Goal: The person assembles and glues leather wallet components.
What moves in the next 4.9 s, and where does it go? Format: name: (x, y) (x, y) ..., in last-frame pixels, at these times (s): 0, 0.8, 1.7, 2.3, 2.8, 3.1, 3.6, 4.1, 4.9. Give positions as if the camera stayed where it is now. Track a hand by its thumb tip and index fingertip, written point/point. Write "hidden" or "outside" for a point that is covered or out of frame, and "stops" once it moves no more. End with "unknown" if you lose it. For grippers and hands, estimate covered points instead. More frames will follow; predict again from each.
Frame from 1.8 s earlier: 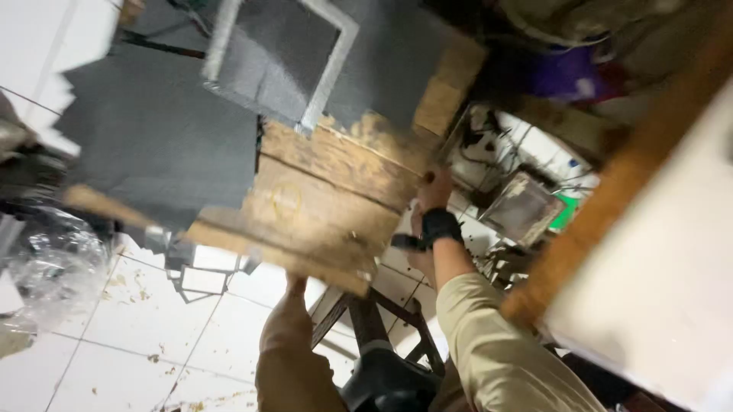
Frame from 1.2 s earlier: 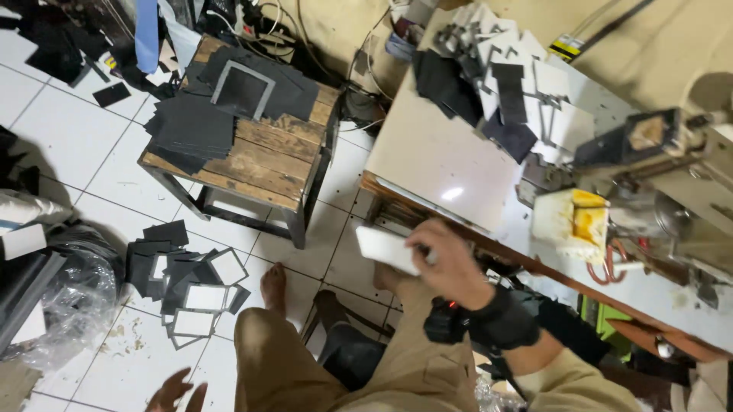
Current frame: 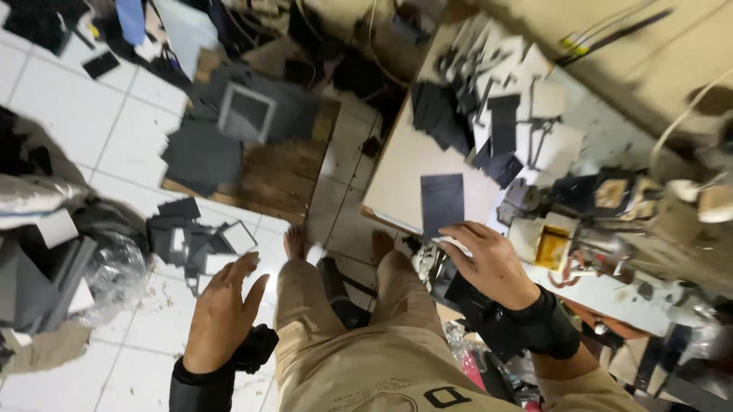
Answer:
black leather card-slot panel: (442, 205) (442, 205) (442, 205) (442, 205) (442, 205) (442, 205) (442, 205) (442, 205) (418, 235)
left hand: (263, 276)/(253, 254) (233, 276)/(220, 257) (274, 256)/(266, 231) (383, 261)/(368, 239) (368, 271)/(355, 252) (334, 239)/(324, 219) (318, 214)/(308, 193) (342, 234)/(339, 210) (385, 235)/(380, 207)
right hand: (447, 246)/(444, 231) (470, 226)/(472, 210) (509, 259)/(511, 243) (562, 310)/(557, 295) (559, 312)/(549, 301) (527, 306)/(523, 291) (495, 298)/(493, 283) (456, 297)/(456, 283) (431, 254)/(433, 245)

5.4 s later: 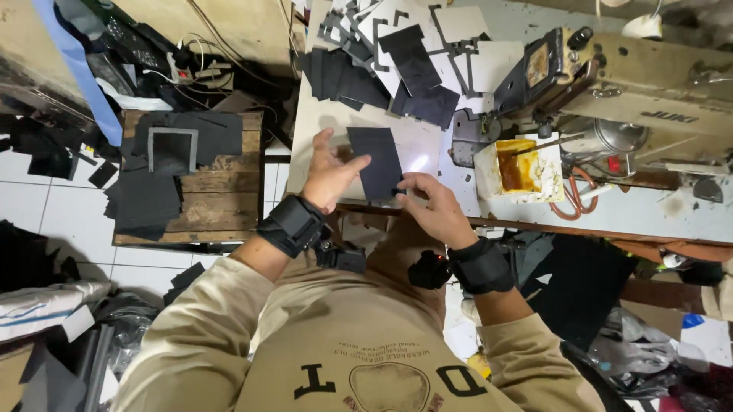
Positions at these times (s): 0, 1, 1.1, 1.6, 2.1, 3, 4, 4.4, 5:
black leather card-slot panel: (376, 162) (362, 161) (362, 161) (362, 164) (360, 163) (385, 188) stops
left hand: (366, 160)/(329, 131) (336, 160)/(333, 151) (330, 156)/(323, 147) (331, 160)/(324, 151) (329, 157)/(321, 148) (356, 179)/(351, 163) (363, 226)/(373, 195) (352, 221)/(371, 193) (353, 218)/(370, 192)
right hand: (401, 200)/(402, 189) (396, 154)/(394, 152) (394, 151)/(392, 149) (393, 153)/(392, 144) (392, 151)/(391, 143) (411, 195)/(417, 171) (415, 232)/(406, 204) stops

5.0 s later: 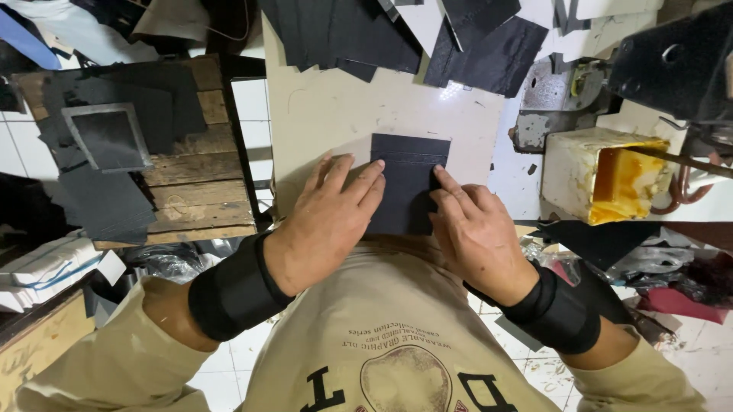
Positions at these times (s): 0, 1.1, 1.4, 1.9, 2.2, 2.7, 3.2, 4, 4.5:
black leather card-slot panel: (408, 184) (404, 186) (402, 179) (401, 178) (403, 179) (396, 160) (399, 143) (403, 143) (412, 186)
left hand: (355, 215)/(378, 174) (388, 232)/(396, 179) (386, 207)/(394, 165) (389, 167)/(387, 126) (395, 148)/(384, 108) (376, 140)/(380, 113) (381, 179)/(393, 121) (376, 183)/(388, 80) (386, 199)/(381, 156)
right hand: (438, 222)/(433, 194) (434, 203)/(428, 173) (426, 206)/(426, 161) (429, 205)/(427, 164) (435, 206)/(431, 167) (426, 178)/(415, 144) (402, 189)/(418, 100) (425, 176)/(462, 91) (434, 200)/(462, 139)

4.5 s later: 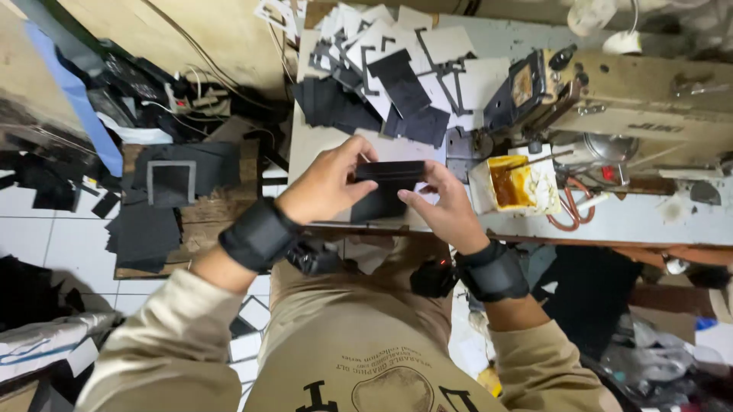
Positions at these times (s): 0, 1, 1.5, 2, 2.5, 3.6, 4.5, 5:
black leather card-slot panel: (387, 188) (325, 185) (325, 187) (330, 185) (330, 189) (329, 192) (344, 195) (342, 198)
left hand: (372, 193)/(368, 164) (284, 183)/(281, 170) (287, 188)/(277, 161) (300, 185)/(294, 171) (302, 182)/(292, 184) (306, 182)/(297, 171) (311, 186)/(311, 171) (314, 187)/(315, 172)
right hand: (401, 199)/(414, 164) (367, 163)/(359, 153) (360, 168)/(355, 147) (363, 171)/(359, 155) (354, 177)/(358, 162) (366, 171)/(366, 166) (380, 159)/(370, 152) (384, 166)/(383, 160)

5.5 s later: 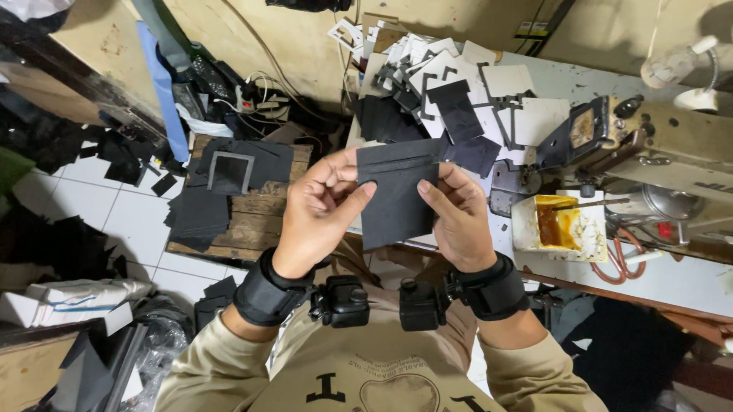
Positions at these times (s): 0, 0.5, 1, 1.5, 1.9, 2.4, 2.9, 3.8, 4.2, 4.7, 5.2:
black leather card-slot panel: (397, 193) (403, 181) (399, 187) (396, 191) (395, 192) (392, 185) (396, 186) (381, 211) (384, 215) (363, 183) (252, 221)
left hand: (368, 185)/(362, 148) (385, 219)/(385, 210) (383, 222)/(382, 214) (382, 217)/(392, 204) (379, 217)/(390, 204) (376, 212)/(382, 202) (373, 211)/(382, 207) (364, 187)/(335, 204) (366, 189)/(338, 207) (345, 214)/(342, 206) (259, 267)/(240, 264)
right hand: (420, 187)/(421, 180) (429, 187)/(435, 172) (427, 184)/(432, 177) (425, 185)/(430, 177) (420, 186)/(422, 174) (398, 209)/(397, 188) (400, 210)/(397, 187) (413, 198)/(419, 208) (415, 194)/(418, 208) (378, 209)/(381, 171) (345, 252)/(347, 188)

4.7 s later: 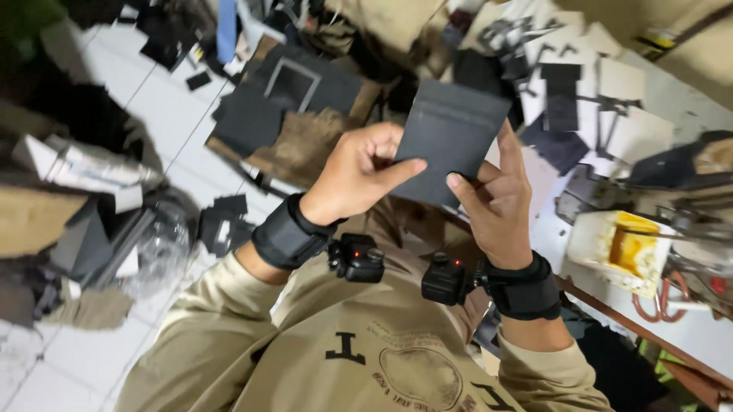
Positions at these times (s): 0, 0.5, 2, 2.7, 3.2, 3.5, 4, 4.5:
black leather card-slot panel: (449, 142) (323, 145) hidden hidden hidden hidden hidden hidden
black T-shaped leather piece: (561, 97) (561, 97) (561, 97) (561, 97) (552, 107) (543, 113) (555, 116) (485, 188)
left hand: (419, 169)/(418, 159) (314, 195)/(297, 185) (226, 202)/(221, 211) (526, 91)/(531, 81) (522, 118)/(547, 71) (521, 106)/(543, 78) (534, 107)/(565, 72) (484, 167)/(509, 152)
right hand: (454, 173)/(472, 135) (399, 207)/(423, 143) (458, 192)/(453, 183) (540, 222)/(534, 214) (533, 236)/(528, 226) (536, 233)/(531, 223) (532, 236)/(529, 225) (515, 232)/(513, 224)

